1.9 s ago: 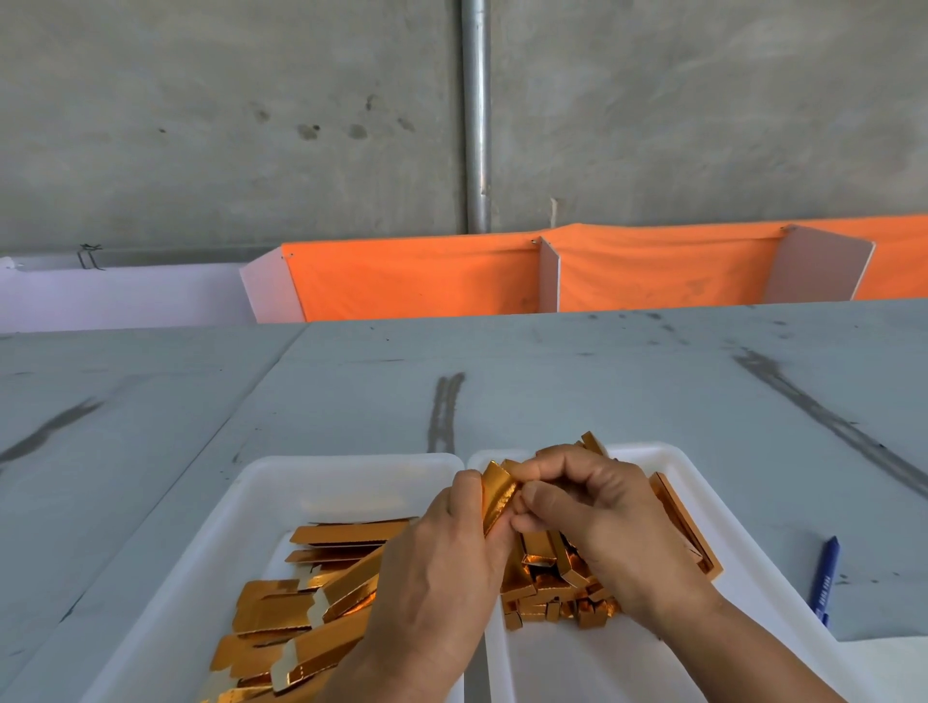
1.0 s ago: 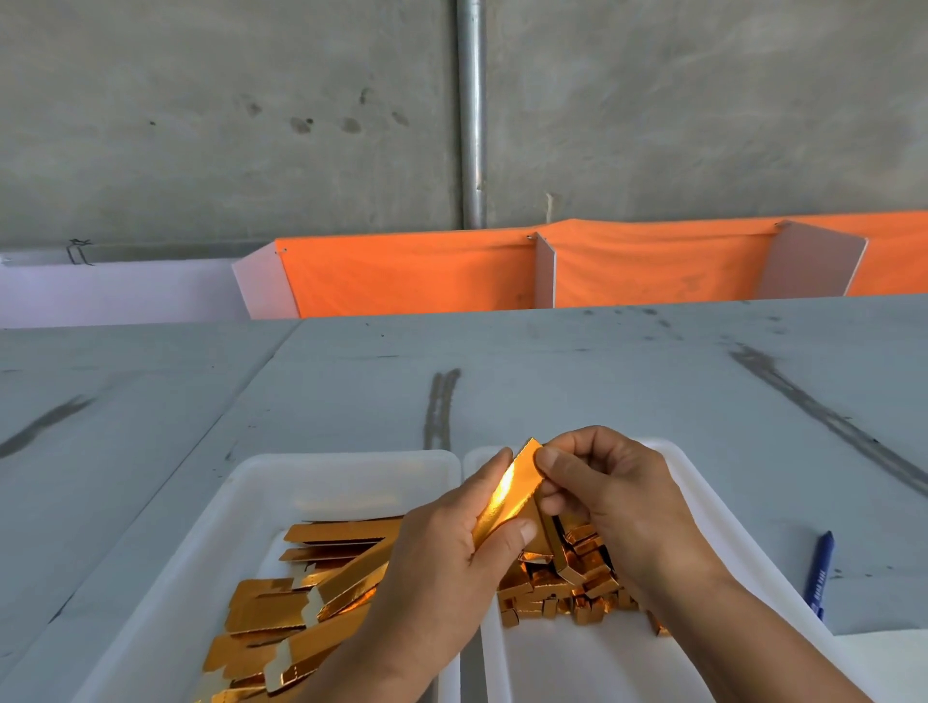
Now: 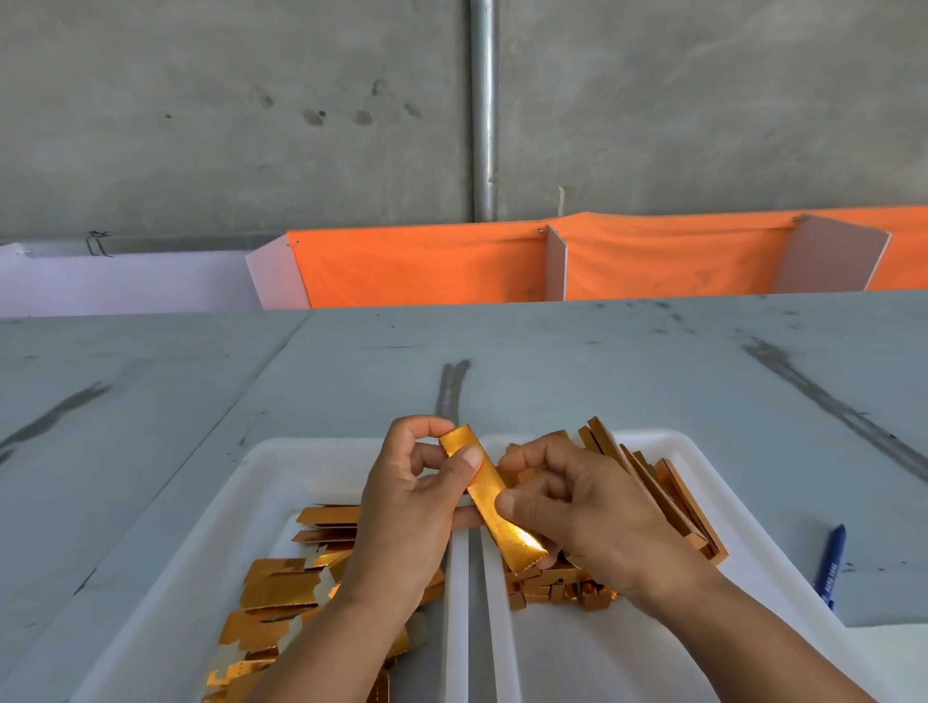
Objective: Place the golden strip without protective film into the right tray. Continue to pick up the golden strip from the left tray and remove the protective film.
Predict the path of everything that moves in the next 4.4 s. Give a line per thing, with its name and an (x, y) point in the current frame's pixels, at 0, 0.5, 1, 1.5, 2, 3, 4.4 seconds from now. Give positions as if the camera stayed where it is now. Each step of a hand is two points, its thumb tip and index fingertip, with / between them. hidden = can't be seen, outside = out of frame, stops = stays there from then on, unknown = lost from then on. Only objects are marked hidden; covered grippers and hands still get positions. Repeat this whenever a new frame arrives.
golden foil strip: (493, 500) (615, 432) (595, 464) (584, 452) hidden hidden hidden
golden foil strip: (364, 552) (364, 552) (404, 545) (384, 488) (482, 528) (493, 470) (505, 470)
left hand: (475, 446)/(463, 427) (405, 459)/(398, 444) (400, 551)/(391, 526) (396, 493)/(380, 490) (495, 496)/(533, 521) (522, 486)/(493, 467) (541, 498)/(505, 458)
right hand: (494, 493)/(495, 465) (628, 411)/(617, 398) (592, 445)/(598, 421) (579, 429)/(569, 411) (538, 438)/(534, 417) (524, 454)/(523, 438) (532, 455)/(509, 448)

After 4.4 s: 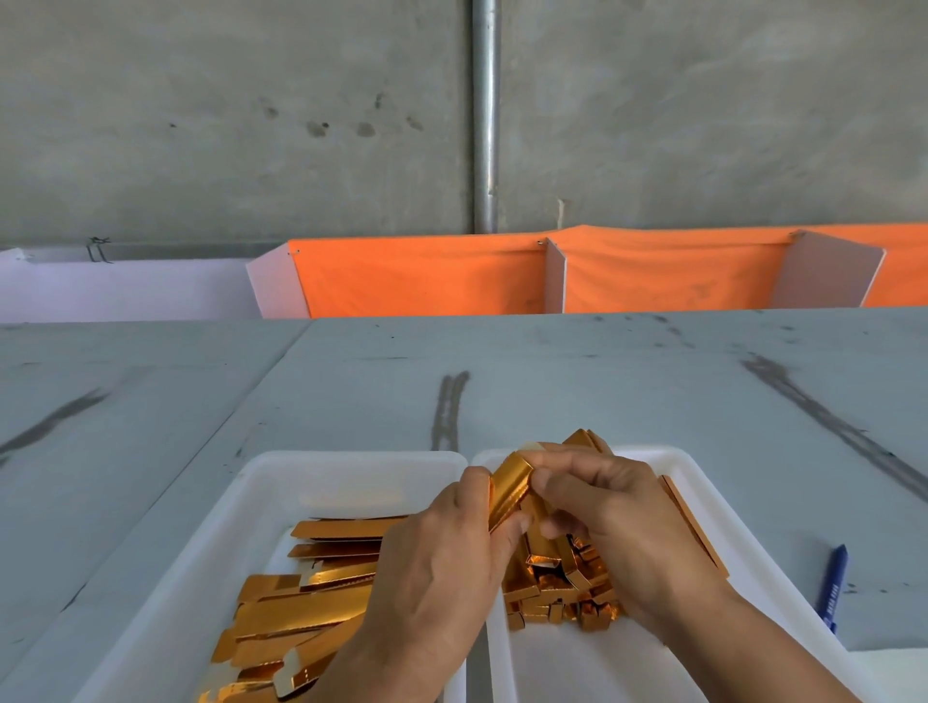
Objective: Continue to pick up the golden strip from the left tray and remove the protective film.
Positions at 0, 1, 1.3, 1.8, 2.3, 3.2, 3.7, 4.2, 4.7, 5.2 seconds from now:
golden foil strip: (505, 490) (502, 488) (507, 482) (523, 490) (524, 498) (527, 499) (530, 499) (515, 490) stops
left hand: (541, 516)/(505, 474) (540, 517)/(506, 492) (543, 519)/(505, 489) (552, 543)/(525, 501) (554, 549)/(529, 481) (558, 551)/(531, 488) (556, 556)/(534, 483) (544, 530)/(517, 496) (551, 543)/(526, 486) (550, 533)/(521, 490)
right hand: (532, 472)/(508, 466) (517, 469)/(498, 462) (557, 439)/(535, 418) (565, 434)/(535, 464) (532, 460)/(533, 478) (542, 463)/(534, 472) (546, 469)/(538, 476) (542, 465)/(522, 458) (550, 470)/(531, 471) (533, 471)/(524, 472)

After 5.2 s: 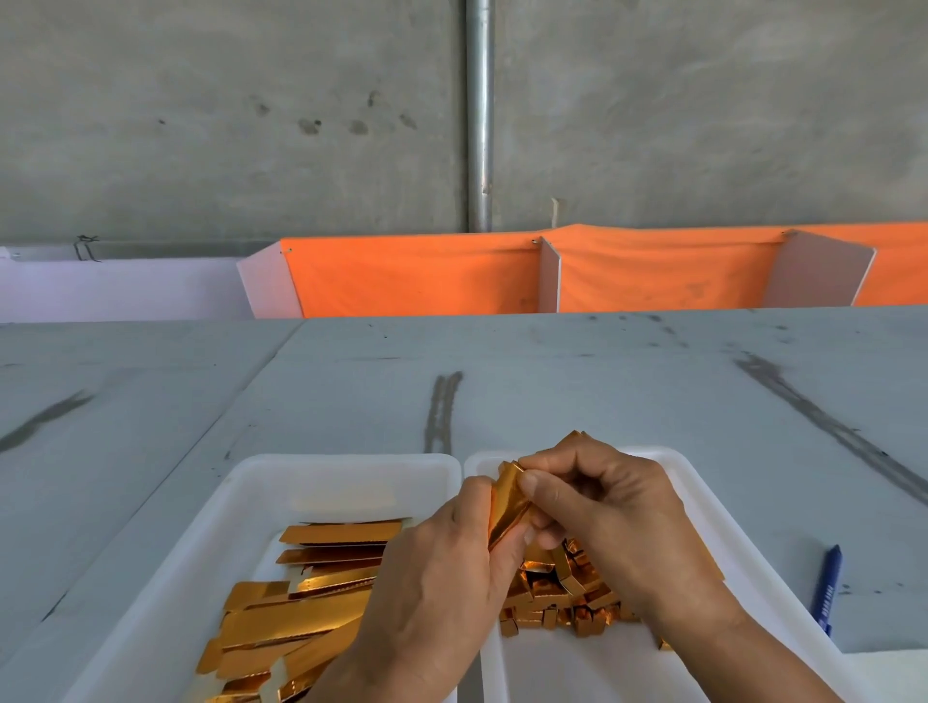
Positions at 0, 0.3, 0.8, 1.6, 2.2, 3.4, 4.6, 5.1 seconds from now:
golden foil strip: (506, 503) (499, 499) (503, 502) (447, 487) (499, 517) (493, 509) (483, 499) (506, 502)
left hand: (543, 540)/(513, 495) (536, 532)/(507, 499) (543, 532)/(518, 484) (460, 465)/(468, 457) (548, 552)/(499, 530) (531, 535)/(492, 510) (519, 525)/(480, 511) (538, 536)/(507, 510)
right hand: (525, 476)/(517, 477) (519, 485)/(504, 471) (522, 473)/(510, 454) (495, 500)/(486, 525) (527, 472)/(515, 469) (503, 493)/(509, 508) (504, 490)/(472, 474) (553, 454)/(525, 465)

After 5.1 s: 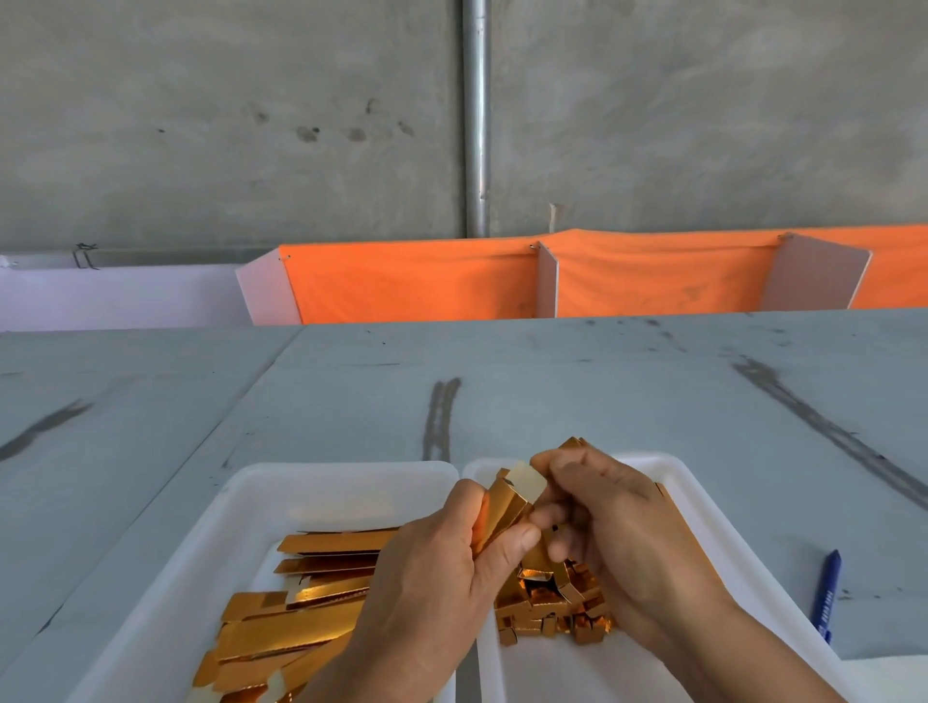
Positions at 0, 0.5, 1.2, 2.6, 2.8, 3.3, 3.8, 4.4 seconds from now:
golden foil strip: (505, 510) (500, 521) (510, 525) (498, 514) (487, 511) (500, 520) (502, 514) (507, 489)
left hand: (536, 544)/(505, 519) (548, 552)/(504, 524) (557, 560)/(510, 534) (543, 548)/(503, 525) (529, 539)/(492, 517) (554, 542)/(524, 508) (530, 531)/(525, 469) (498, 503)/(507, 439)
right hand: (551, 461)/(523, 473) (513, 479)/(510, 498) (518, 483)/(531, 504) (523, 491)/(515, 496) (511, 492)/(499, 500) (512, 485)/(511, 494) (537, 460)/(526, 463) (504, 493)/(508, 458)

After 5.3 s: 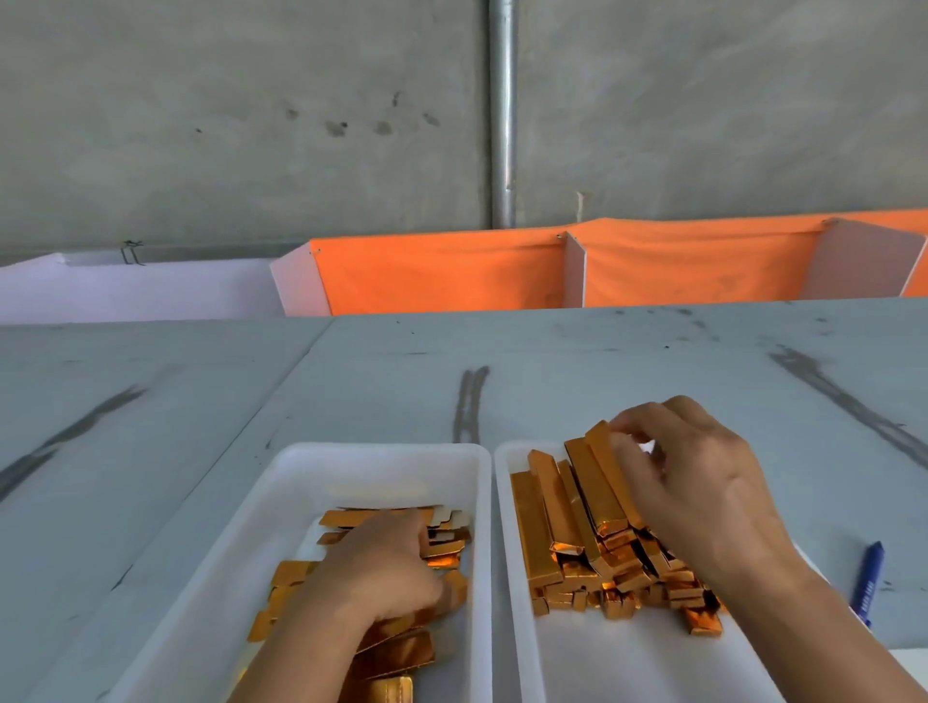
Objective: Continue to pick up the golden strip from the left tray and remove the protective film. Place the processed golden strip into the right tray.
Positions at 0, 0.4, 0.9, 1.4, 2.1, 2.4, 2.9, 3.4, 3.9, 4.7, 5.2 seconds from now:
golden foil strip: (666, 504) (731, 524) stops
golden foil strip: (406, 612) (401, 577) (471, 569) (517, 503) (513, 479) (521, 486) (528, 486) (530, 488) (537, 491) (535, 497) (539, 503)
left hand: (449, 591)/(431, 553) (435, 590)/(417, 558) (518, 521)/(521, 534) (573, 551)/(523, 486) (546, 485)/(513, 462) (547, 493)/(516, 479) (555, 496)/(531, 464) (553, 499)/(536, 454) (553, 498)/(542, 454) (571, 524)/(553, 482) (574, 529)/(557, 480)
right hand: (620, 431)/(607, 428) (527, 504)/(516, 508) (537, 465)/(527, 436) (561, 458)/(554, 471) (534, 471)/(526, 462) (528, 480)/(533, 488) (545, 470)/(547, 444) (543, 466)/(541, 465) (544, 463)/(538, 480) (557, 472)/(549, 465) (556, 481)/(554, 478)

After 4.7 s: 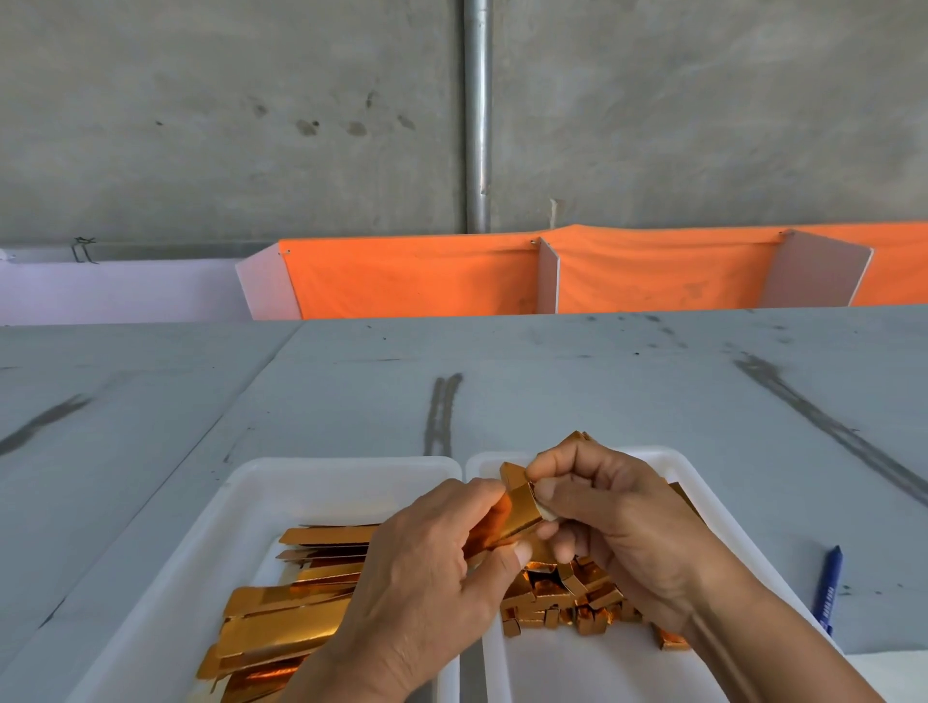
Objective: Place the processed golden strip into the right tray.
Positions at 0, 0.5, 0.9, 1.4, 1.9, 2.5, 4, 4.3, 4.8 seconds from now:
golden foil strip: (506, 519) (510, 524) (508, 525) (520, 521) (518, 504) (512, 510) (505, 510) stops
left hand: (543, 548)/(524, 501) (546, 551)/(529, 499) (558, 576)/(533, 476) (560, 573)/(527, 508) (541, 558)/(518, 488) (548, 559)/(522, 484) (541, 543)/(514, 488) (540, 544)/(513, 477) (535, 553)/(511, 474)
right hand: (529, 490)/(521, 483) (528, 500)/(525, 497) (533, 488)/(528, 487) (537, 480)/(543, 461) (563, 448)/(527, 467) (526, 476)/(525, 481) (540, 486)/(519, 483) (533, 481)/(518, 474) (517, 488)/(514, 484)

